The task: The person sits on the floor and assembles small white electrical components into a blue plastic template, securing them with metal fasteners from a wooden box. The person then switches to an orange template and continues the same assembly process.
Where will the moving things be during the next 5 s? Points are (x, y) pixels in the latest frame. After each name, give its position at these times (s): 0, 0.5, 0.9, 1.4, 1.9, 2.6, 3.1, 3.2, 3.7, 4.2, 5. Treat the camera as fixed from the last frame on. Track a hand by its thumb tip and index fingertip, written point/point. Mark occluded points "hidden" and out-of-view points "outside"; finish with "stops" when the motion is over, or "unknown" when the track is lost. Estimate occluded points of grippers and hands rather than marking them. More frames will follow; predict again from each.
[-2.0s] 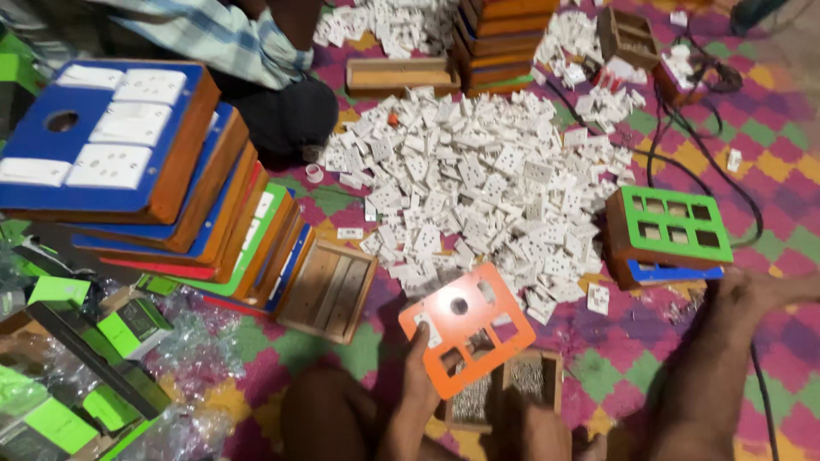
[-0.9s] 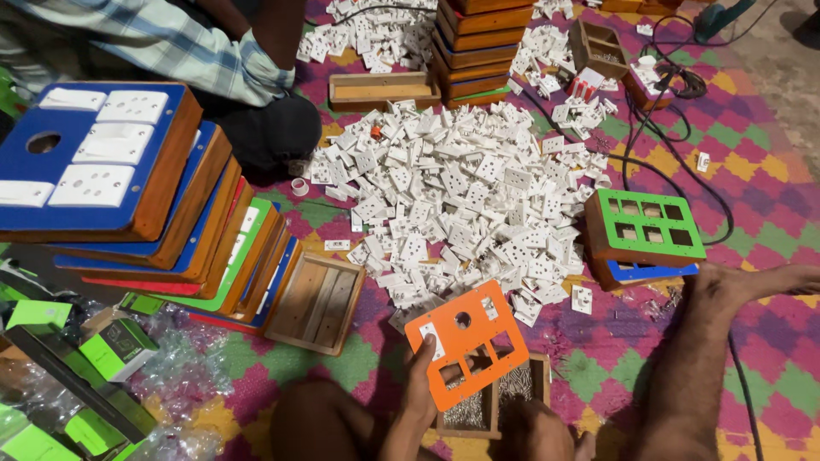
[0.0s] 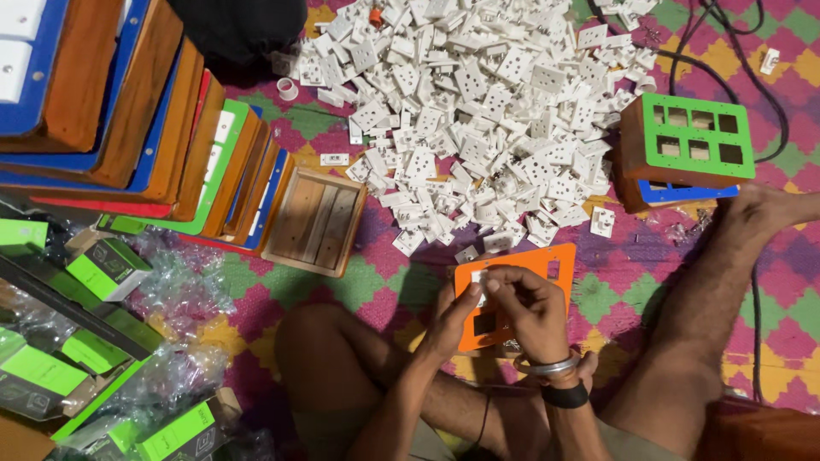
orange plastic faceplate: (519, 284) (512, 282) (527, 288) (544, 273) (416, 208) (448, 221) (459, 224) (459, 224) (443, 226) (437, 221) (453, 221)
left hand: (475, 287)/(489, 266) (469, 282)/(483, 267) (464, 280)/(462, 251) (478, 302)/(492, 284) (413, 267)/(406, 250) (442, 278)/(433, 259) (453, 283)/(446, 266) (453, 283)/(446, 267) (445, 280)/(436, 264) (442, 275)/(426, 257) (448, 275)/(444, 258)
right hand: (495, 283)/(491, 277) (492, 280)/(503, 286) (547, 308)/(542, 308) (581, 258)/(566, 263) (448, 346)/(451, 320) (481, 299)/(479, 297) (475, 284)/(471, 285) (475, 282)/(472, 284) (462, 305)/(466, 287) (468, 324)/(463, 314) (486, 318)/(484, 311)

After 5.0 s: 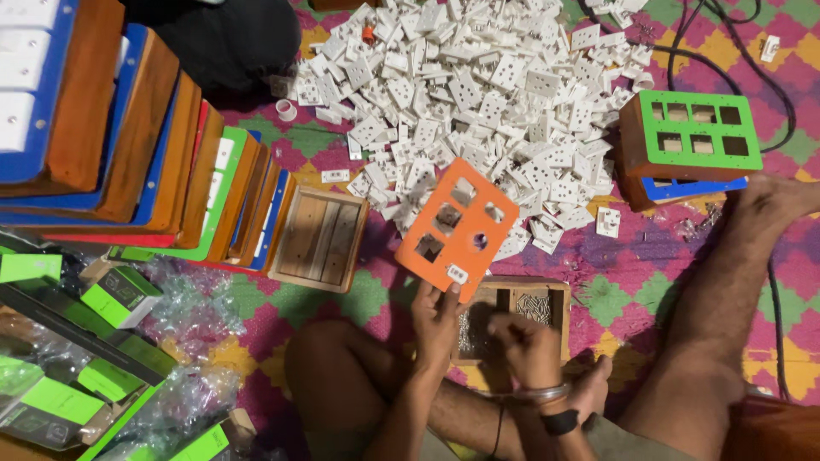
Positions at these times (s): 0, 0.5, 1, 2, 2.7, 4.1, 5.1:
orange plastic faceplate: (457, 229) (505, 239) (501, 241) (505, 247) (443, 232) (410, 222) (414, 226)
wooden box with empty green faceplate: (692, 133) (692, 133) (692, 133) (692, 133) (692, 133) (641, 121) (694, 146)
left hand: (456, 284)/(450, 266) (487, 303)/(486, 284) (479, 302)/(482, 285) (473, 311)/(476, 286) (429, 286)/(428, 276) (404, 275)/(395, 247) (407, 279)/(402, 256)
right hand: (497, 325)/(494, 318) (497, 290)/(493, 283) (487, 288)/(491, 282) (488, 281)/(497, 282) (558, 232)/(553, 238) (590, 150)/(574, 155) (657, 171)/(645, 189)

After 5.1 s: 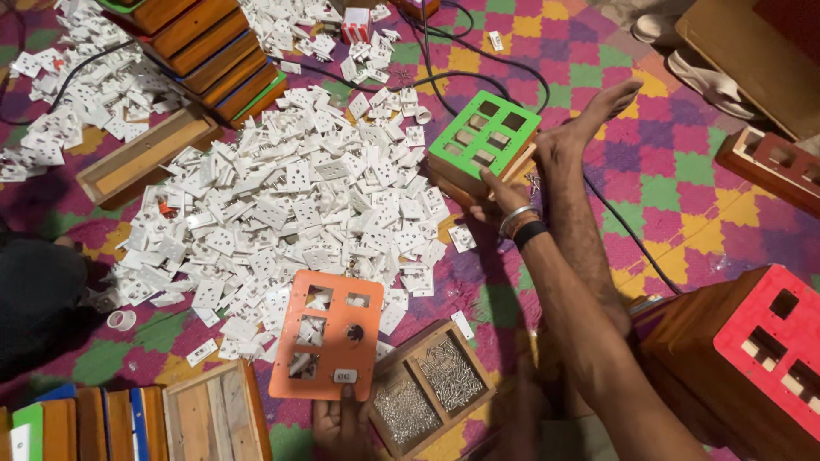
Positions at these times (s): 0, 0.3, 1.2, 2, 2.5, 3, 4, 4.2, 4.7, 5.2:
orange plastic faceplate: (327, 336) (343, 331) (439, 330) (320, 380) (372, 361) (429, 364) (429, 366) (421, 365) (370, 359) (393, 360)
white rectangular switch: (463, 325) (463, 325) (463, 325) (463, 325) (488, 303) (431, 360) (402, 339) (399, 339) (347, 325) (376, 332)
left hand: (348, 389)/(334, 369) (368, 385)/(356, 369) (368, 379)/(354, 353) (261, 441)/(286, 401) (316, 395)/(341, 362) (371, 378)/(391, 344) (369, 378)/(393, 343) (364, 380)/(384, 347) (308, 407)/(329, 370) (339, 384)/(358, 357)
right hand: (481, 166)/(487, 181) (497, 170)/(502, 179) (486, 334)/(472, 324) (454, 279)/(461, 273) (495, 290)/(500, 289) (471, 354)/(457, 320) (448, 335)/(456, 325) (448, 339)/(455, 330) (479, 376)/(482, 367) (484, 356)/(478, 344)

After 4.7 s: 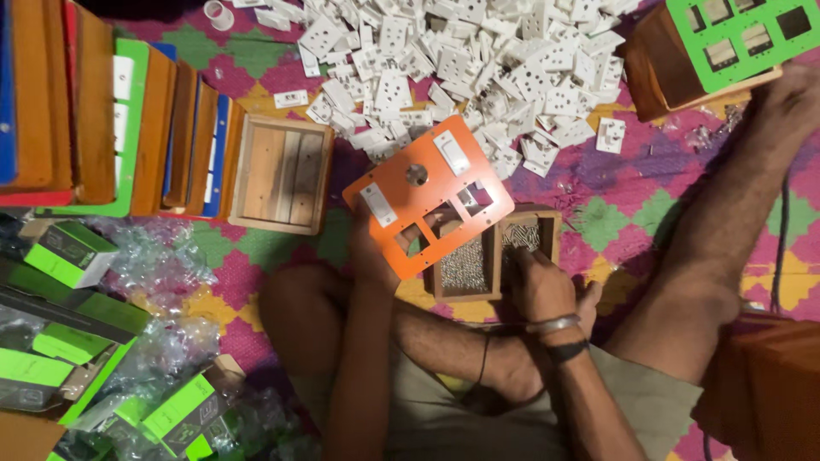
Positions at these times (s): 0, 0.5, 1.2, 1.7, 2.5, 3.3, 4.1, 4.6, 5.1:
orange plastic faceplate: (429, 197) (455, 211) (486, 233) (485, 235) (462, 217) (495, 245) (507, 279) (385, 216) (406, 217)
white rectangular switch: (451, 152) (490, 174) (530, 203) (530, 202) (499, 183) (540, 219) (510, 230) (414, 175) (444, 186)
left hand: (357, 203)/(386, 184) (397, 202)/(422, 189) (427, 208)/(456, 190) (425, 213)/(456, 194) (401, 203)/(427, 192) (440, 219)/(467, 204) (501, 284)/(517, 240) (396, 211)/(415, 179) (400, 210)/(428, 192)
right hand: (511, 269)/(517, 263) (534, 257)/(535, 245) (545, 224)/(541, 217) (534, 221)/(567, 208) (548, 254)/(548, 242) (548, 207)/(557, 204) (549, 233)/(533, 220) (488, 260)/(492, 249) (462, 285)/(461, 277)

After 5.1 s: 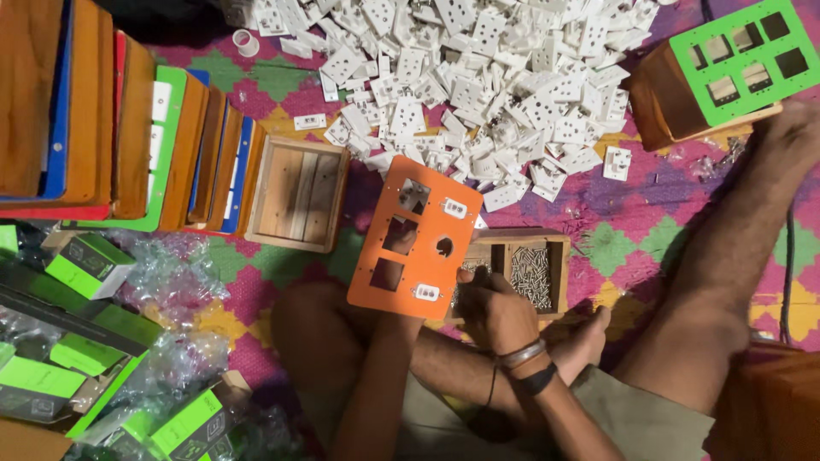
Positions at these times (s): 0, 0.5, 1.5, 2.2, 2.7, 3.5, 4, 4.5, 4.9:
orange plastic faceplate: (416, 238) (432, 244) (441, 250) (430, 244) (420, 239) (450, 254) (453, 254) (464, 261) (471, 265)
white rectangular switch: (455, 209) (475, 220) (485, 225) (471, 214) (460, 208) (499, 234) (504, 237) (508, 240) (512, 219)
left hand: (410, 231)/(438, 213) (426, 240)/(457, 232) (435, 245)/(467, 229) (432, 239)/(464, 225) (422, 232)/(450, 217) (458, 251)/(464, 236) (464, 249)/(477, 240) (474, 254)/(489, 242) (485, 259)/(496, 235)
right hand: (469, 306)/(468, 298) (513, 244)/(511, 236) (507, 228)/(515, 246) (495, 260)/(497, 235) (772, 72)/(788, 58) (507, 237)/(504, 229) (503, 234)/(507, 229) (520, 222)/(527, 217) (522, 228)/(533, 220)

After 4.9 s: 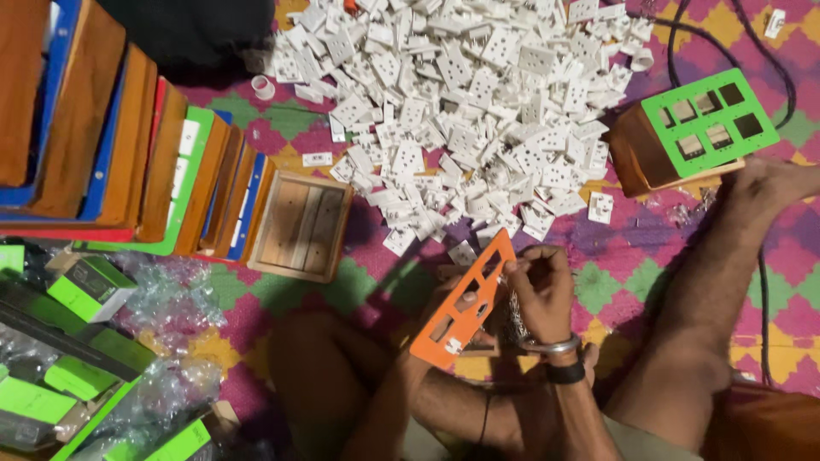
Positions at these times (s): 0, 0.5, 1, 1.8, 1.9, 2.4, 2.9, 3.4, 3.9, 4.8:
orange plastic faceplate: (464, 300) (478, 271) (446, 251) (473, 248) (473, 249) (453, 243) (474, 248) (480, 252) (471, 253) (505, 273)
white rectangular switch: (503, 257) (507, 230) (484, 222) (509, 221) (511, 225) (469, 202) (500, 213) (508, 217) (501, 217) (543, 249)
white square socket: hidden hidden (559, 212) (455, 287) (455, 288) (439, 286) (460, 291) (467, 294) (459, 293) (475, 307)
left hand: (477, 294)/(488, 272) (409, 261)/(408, 236) (396, 256)/(415, 243) (443, 269)/(441, 242) (452, 272)/(442, 243) (426, 267)/(422, 241) (452, 273)/(448, 253) (452, 272)/(456, 258) (447, 268)/(445, 248) (464, 273)/(478, 274)
right hand: (513, 265)/(523, 258) (531, 279)/(526, 273) (559, 204)/(586, 174) (462, 294)/(475, 301) (463, 299)/(473, 293) (516, 326)/(515, 317) (492, 324)/(486, 312) (477, 313)/(481, 313) (517, 329)/(516, 321) (485, 305)/(480, 299)

